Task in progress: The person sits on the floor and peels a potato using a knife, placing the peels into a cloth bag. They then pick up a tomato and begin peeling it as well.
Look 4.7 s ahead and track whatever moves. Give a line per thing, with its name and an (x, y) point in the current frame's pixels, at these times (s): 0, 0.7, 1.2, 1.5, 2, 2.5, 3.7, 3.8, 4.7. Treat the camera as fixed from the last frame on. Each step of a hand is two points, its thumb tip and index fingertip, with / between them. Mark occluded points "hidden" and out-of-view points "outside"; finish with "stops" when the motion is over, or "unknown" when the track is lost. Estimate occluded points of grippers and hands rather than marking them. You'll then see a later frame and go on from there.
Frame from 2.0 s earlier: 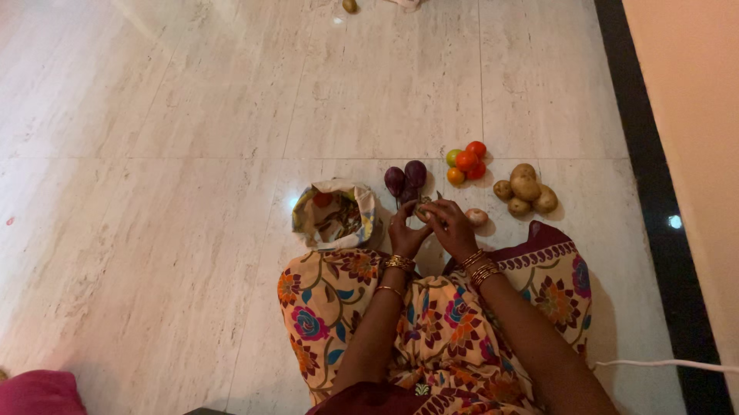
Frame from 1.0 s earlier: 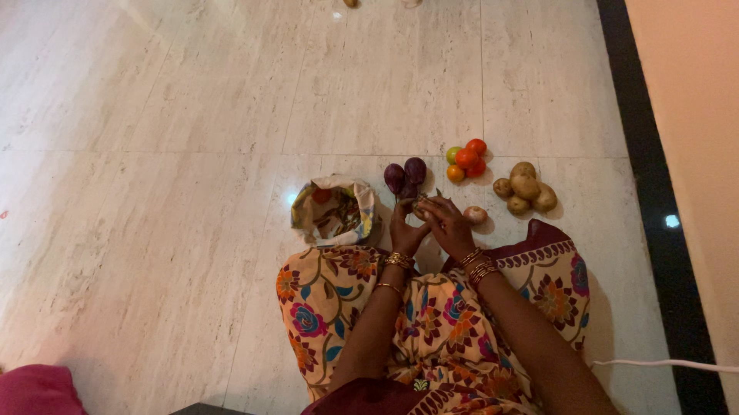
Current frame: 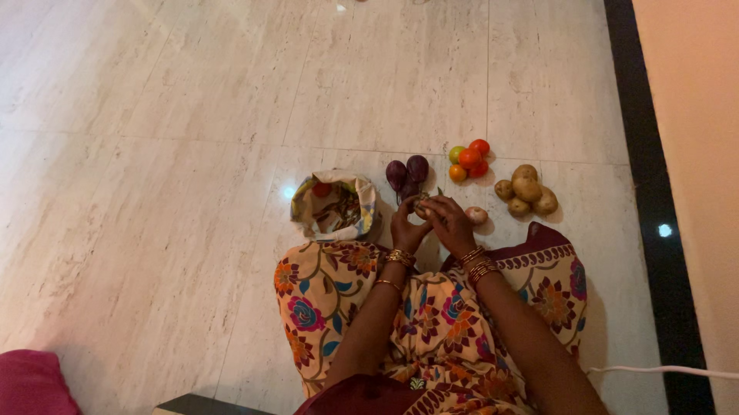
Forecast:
right hand: (429, 212)/(422, 202) (428, 213)/(422, 204) (434, 205)/(428, 198) (437, 200)/(431, 194) (423, 211)/(419, 202) (443, 199)/(437, 196) (447, 202)/(438, 201) (441, 207)/(436, 202) (444, 200)/(437, 198)

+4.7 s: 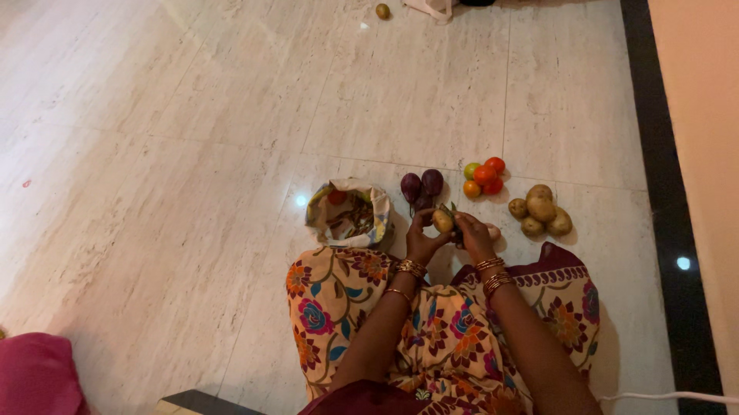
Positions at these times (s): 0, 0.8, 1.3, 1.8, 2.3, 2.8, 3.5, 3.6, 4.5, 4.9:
small partly peeled potato: (442, 220) (447, 223) (431, 219) (448, 225) (426, 219) (448, 223) (437, 222) (440, 224) (438, 222) (448, 226)
left hand: (453, 233)/(436, 211) (456, 236)/(441, 213) (441, 228)/(423, 212) (454, 239)/(440, 215) (437, 226)/(420, 215) (456, 239)/(440, 214) (446, 230)/(430, 213) (450, 232)/(435, 214) (448, 230)/(429, 213) (457, 240)/(441, 217)
right hand: (459, 215)/(452, 213) (460, 214)/(452, 210) (439, 230)/(436, 223) (458, 215)/(452, 212) (437, 233)/(434, 224) (461, 214)/(453, 211) (446, 223)/(442, 214) (452, 221)/(447, 212) (448, 226)/(444, 218) (458, 219)/(454, 212)

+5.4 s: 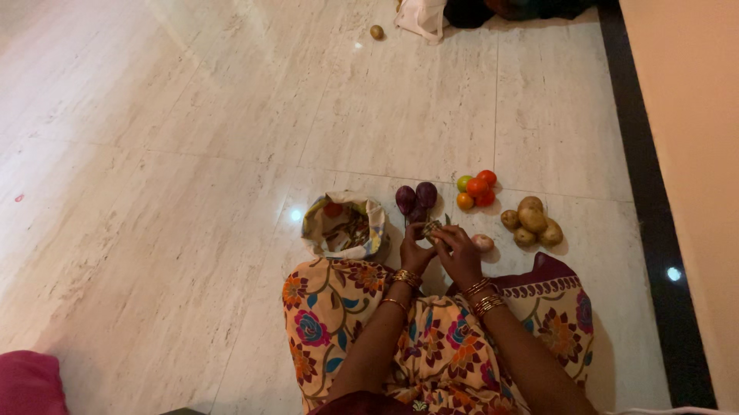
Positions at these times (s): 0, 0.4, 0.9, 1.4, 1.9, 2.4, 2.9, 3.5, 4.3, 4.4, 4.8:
small partly peeled potato: (432, 232) (446, 238) (420, 228) (444, 235) (423, 229) (443, 235) (423, 231) (448, 238) (433, 232) (436, 234) (428, 229)
left hand: (444, 242)/(425, 224) (455, 252)/(439, 227) (432, 236)/(412, 224) (453, 249)/(436, 227) (434, 237)/(417, 223) (455, 248)/(434, 223) (438, 237)/(414, 225) (461, 251)/(440, 227) (445, 241)/(425, 223) (450, 245)/(432, 224) (441, 236)/(419, 221)
right hand: (437, 241)/(436, 233) (456, 225)/(451, 222) (430, 246)/(428, 237) (457, 227)/(451, 224) (430, 247)/(426, 238) (456, 227)/(451, 221) (434, 245)/(432, 236) (458, 226)/(452, 222) (440, 234)/(438, 224) (445, 229)/(443, 221) (446, 229)/(443, 222)

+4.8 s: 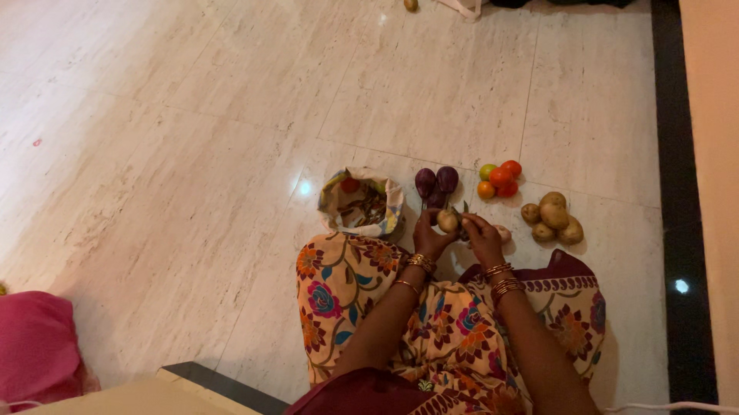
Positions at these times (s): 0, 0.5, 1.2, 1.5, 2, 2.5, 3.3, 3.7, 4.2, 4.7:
left hand: (460, 229)/(439, 211) (456, 229)/(435, 211) (461, 233)/(437, 212) (456, 228)/(437, 213) (470, 236)/(453, 207) (461, 234)/(443, 213) (454, 230)/(436, 214) (469, 241)/(452, 214) (459, 230)/(444, 214) (455, 226)/(441, 213)
right hand: (465, 222)/(462, 215) (451, 226)/(447, 215) (461, 222)/(458, 215) (455, 228)/(454, 217) (474, 216)/(466, 215) (459, 228)/(457, 217) (456, 230)/(455, 222) (470, 222)/(466, 216) stops

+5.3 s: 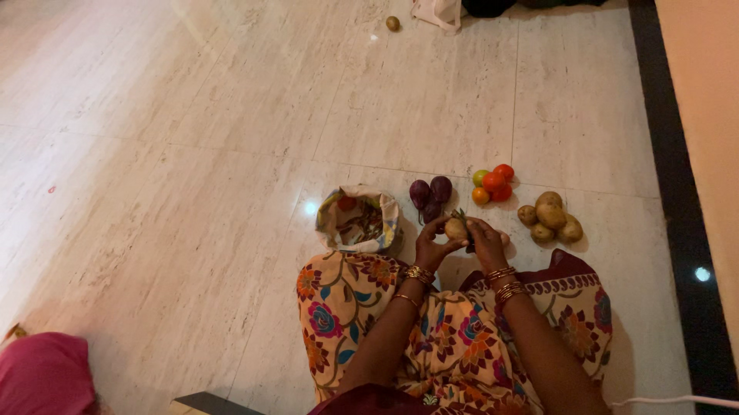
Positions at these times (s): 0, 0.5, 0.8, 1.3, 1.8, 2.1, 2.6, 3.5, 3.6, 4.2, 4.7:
small partly peeled potato: (456, 228) (443, 225) (462, 238) (439, 224) (456, 233) (463, 234) (436, 217) (435, 215) (435, 216) (460, 225) (439, 221)
left hand: (465, 242)/(448, 217) (452, 234)/(437, 218) (471, 253)/(456, 227) (446, 231)/(431, 216) (464, 243)/(449, 219) (469, 248)/(457, 223) (441, 222)/(430, 212) (440, 221)/(430, 213) (442, 219)/(432, 212) (463, 237)/(452, 218) (451, 232)/(431, 217)
right hand: (471, 222)/(465, 218) (452, 235)/(451, 227) (466, 225)/(464, 222) (457, 231)/(452, 222) (463, 227)/(460, 220) (473, 218)/(466, 219) (455, 229)/(452, 219) (454, 230)/(451, 221) (456, 229)/(453, 220) (476, 217)/(468, 218) (452, 234)/(448, 226)

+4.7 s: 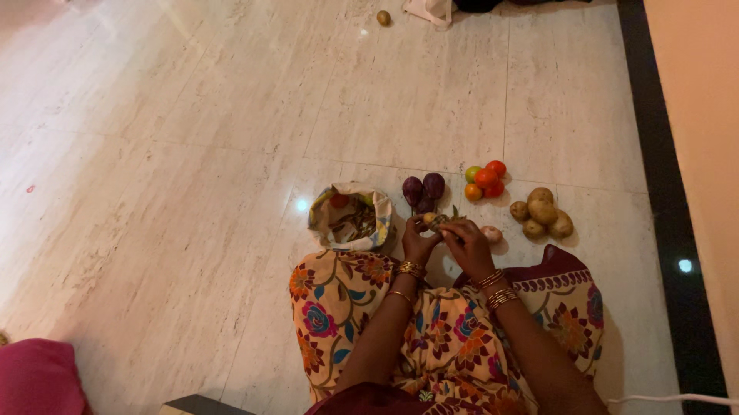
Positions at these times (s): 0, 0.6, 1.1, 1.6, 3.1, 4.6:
small partly peeled potato: (432, 220) (454, 230) (429, 220) (454, 230) (441, 220) (452, 233)
left hand: (444, 231)/(424, 216) (461, 243)/(447, 221) (442, 230)/(424, 216) (461, 244)/(449, 220) (450, 230)/(433, 214) (460, 245)/(447, 223)
right hand: (445, 233)/(441, 225) (465, 218)/(459, 218) (441, 232)/(437, 224) (463, 218)/(458, 216) (458, 220)/(454, 214) (457, 230)/(453, 221)

